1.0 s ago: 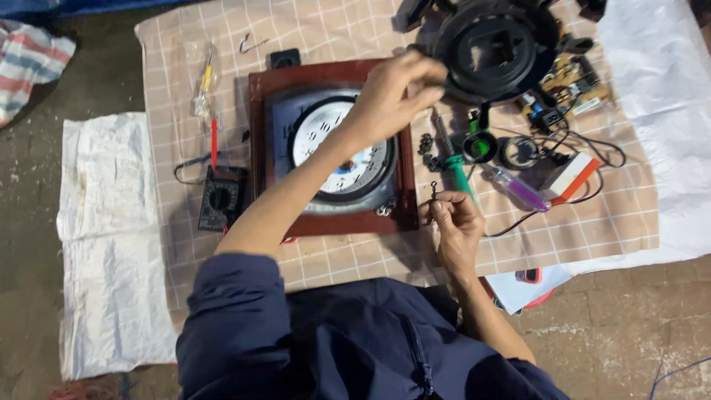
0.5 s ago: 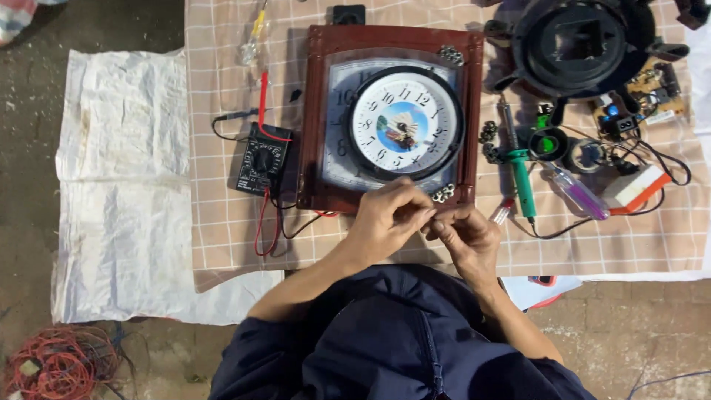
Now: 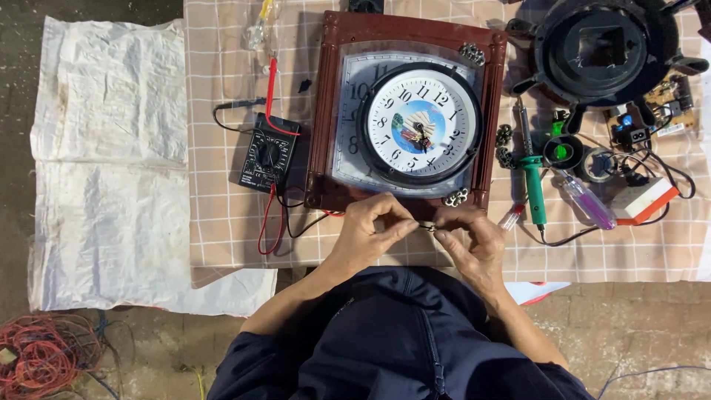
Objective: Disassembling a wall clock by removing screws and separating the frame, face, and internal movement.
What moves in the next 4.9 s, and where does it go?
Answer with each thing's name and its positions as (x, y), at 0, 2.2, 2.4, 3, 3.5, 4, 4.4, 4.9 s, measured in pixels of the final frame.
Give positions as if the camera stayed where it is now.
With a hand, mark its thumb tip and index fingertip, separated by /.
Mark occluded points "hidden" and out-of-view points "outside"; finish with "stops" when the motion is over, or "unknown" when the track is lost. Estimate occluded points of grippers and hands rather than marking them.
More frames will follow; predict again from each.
clear plastic package with yellow screwdriver: (261, 20) (261, 20) (261, 20) (264, 12) outside (263, 11) (256, 8) (254, 13)
black ornate minute hand: (427, 228) (504, 169) (505, 170) hidden hidden hidden hidden hidden
red multimeter probe: (271, 86) (271, 86) (270, 70) (291, 104) stops
left hand: (416, 220)/(411, 222) (182, 60)/(197, 79) (277, 61)/(262, 79) (266, 36)/(250, 24) (235, 8)/(232, 19) (260, 33)/(261, 29) (260, 38)/(258, 42) (256, 38)/(230, 10)
right hand: (433, 229)/(441, 217) (509, 180)/(510, 183) (508, 179)/(509, 182) (507, 175)/(506, 180) (507, 171)/(507, 174) stops

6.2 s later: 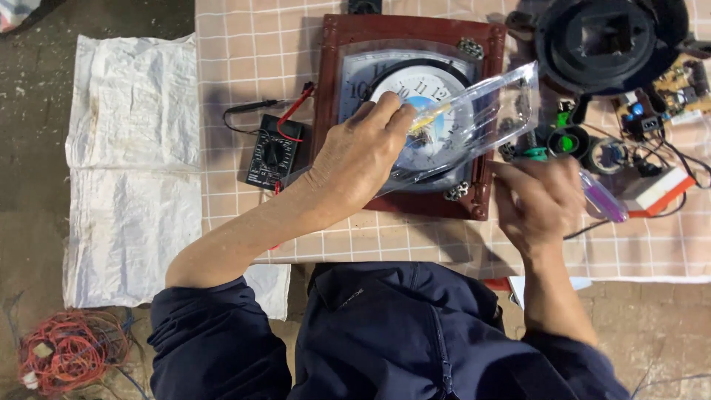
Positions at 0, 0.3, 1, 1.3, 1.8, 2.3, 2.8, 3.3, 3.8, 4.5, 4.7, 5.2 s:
clear plastic package with yellow screwdriver: (450, 124) (463, 145) (465, 156) (463, 155) (429, 140) (253, 49) (264, 33) (266, 40) stops
black ornate minute hand: hidden hidden hidden hidden hidden hidden hidden hidden (515, 224) (470, 217) (466, 224) (442, 218)
thin red second hand: hidden hidden hidden (499, 197) (532, 214) (496, 213) (466, 212) (459, 211) (469, 217) (462, 229) (455, 232) (393, 227)
left hand: (390, 139)/(404, 114) (406, 152)/(421, 133) (408, 161)/(419, 144) (404, 154)/(414, 141) (382, 153)/(390, 125) (242, 30)/(211, 29) (266, 51)/(248, 31) (459, 232)/(462, 243) (448, 219)/(449, 232) (450, 216)/(439, 242) (450, 229)/(427, 248) (393, 212)/(376, 232)
right hand: (495, 169)/(493, 163) (444, 155)/(446, 152) (478, 162)/(479, 169) (544, 181)/(539, 185) (529, 178)/(529, 183) (526, 176)/(527, 186) (507, 184)/(504, 196) (516, 197)/(503, 205) (496, 214)/(494, 223) (472, 239)/(470, 240) (467, 242)/(470, 248) (452, 220)/(442, 216)

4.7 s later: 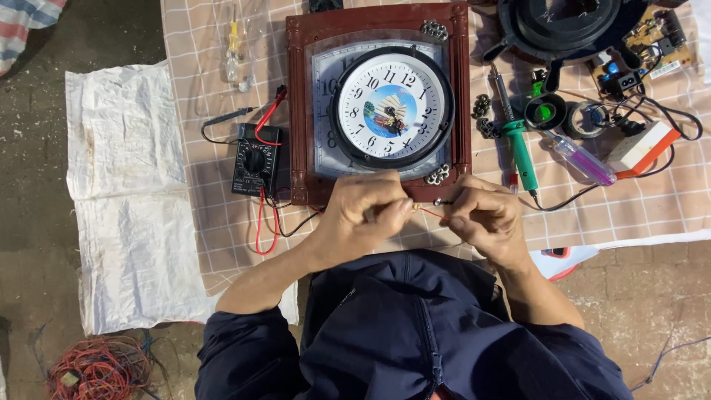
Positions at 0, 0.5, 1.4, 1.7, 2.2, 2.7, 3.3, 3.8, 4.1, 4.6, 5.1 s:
black ornate minute hand: (443, 202) (421, 200) (414, 196) (428, 183) (395, 173) (407, 122) (397, 104) (396, 104) (395, 105) (408, 102) (409, 107)
thin red second hand: (429, 211) (368, 213) (381, 207) (375, 203) hidden hidden hidden hidden hidden hidden hidden
left hand: (417, 207)/(399, 230) (365, 199)/(352, 220) (384, 192)/(386, 189) (371, 178)/(371, 181) (382, 169)/(381, 171) (368, 129)/(366, 116) (352, 132)/(363, 119) (364, 124)/(375, 112) (365, 125)/(375, 116) (369, 125)/(382, 107) (368, 122)/(383, 105)
right hand: (445, 220)/(451, 226) (430, 200)/(420, 198) (415, 199)/(418, 195) (432, 178)/(433, 174) (403, 170)/(399, 169) (416, 115)/(413, 119) (400, 97)/(402, 95) (396, 93)/(398, 100) (396, 93)/(400, 101) (446, 125)/(435, 124) (421, 154)/(416, 151)

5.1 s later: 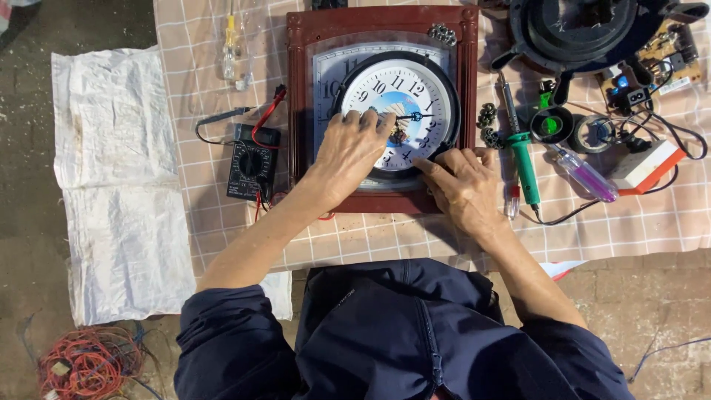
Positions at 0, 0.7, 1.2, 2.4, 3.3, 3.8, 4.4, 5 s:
thin red second hand: hidden hidden hidden (426, 207) (375, 148) (412, 188) (410, 200) (396, 215)
left hand: (372, 131)/(388, 115) (377, 133)/(384, 125) (389, 138)/(408, 126) (419, 204)/(422, 194) (359, 149)/(364, 145) (394, 176)/(399, 185) (403, 194)/(399, 193) (388, 208)/(387, 211)
right hand: (425, 168)/(421, 165) (415, 184)/(411, 176) (420, 189)/(417, 177) (430, 209)/(436, 206) (455, 220)/(459, 230) (421, 194)/(422, 192) (421, 205)/(422, 205) (392, 216)/(399, 208)

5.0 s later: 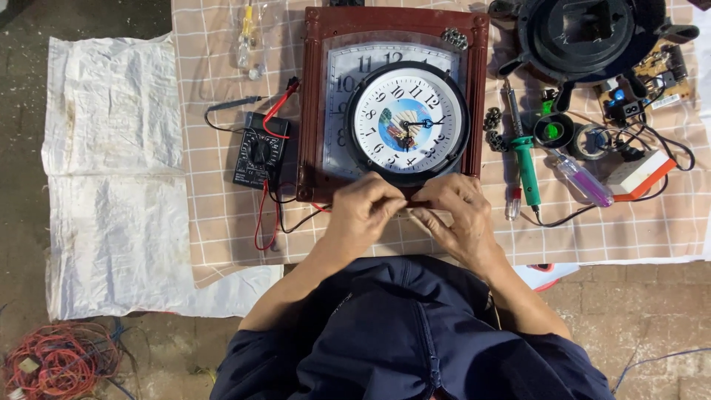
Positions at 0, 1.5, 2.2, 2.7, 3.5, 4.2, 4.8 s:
dark round bezel ring: (408, 123) (408, 123) (409, 123) (409, 120) (408, 117) outside (587, 13)
thin red second hand: (411, 203) (420, 225) (476, 191) (486, 165) (490, 175) (503, 189) (515, 201)
left hand: (403, 197)/(401, 200) (418, 219)/(403, 237) (367, 103)/(337, 74) (359, 106)/(354, 98) (367, 92)/(369, 93) (607, 4)/outside (576, 68)/(591, 52)
right hand: (408, 204)/(415, 196) (420, 225)/(424, 231) (479, 193)/(479, 192) (494, 169)/(496, 171) (507, 177)/(506, 177) (530, 213)/(523, 207) (524, 208)/(515, 206)

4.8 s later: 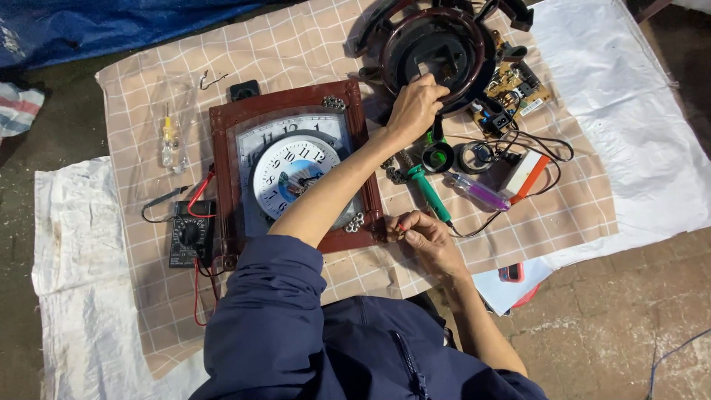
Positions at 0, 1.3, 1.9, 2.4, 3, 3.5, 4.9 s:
round white clock dial with sailboat picture: (298, 180) (298, 180) (298, 180) (298, 180) (298, 180) (290, 178) (276, 227)
black ornate minute hand: (312, 177) (312, 177) (312, 177) (312, 177) (312, 177) (312, 177) (299, 211)
thin red second hand: (398, 229) (398, 227) (391, 226) (390, 229) (339, 175) (338, 166) (330, 217)
left hand: (441, 102)/(448, 88) (448, 113)/(455, 104) (455, 114)/(460, 105) (358, 90)/(357, 70) (220, 195)/(201, 175) (244, 179)/(232, 168) (243, 268)/(249, 237)
right hand: (406, 233)/(400, 233) (394, 233)/(391, 232) (390, 231)/(388, 231) (397, 234)/(396, 231) (343, 180)/(342, 183) (342, 168)/(342, 170) (328, 216)/(334, 215)

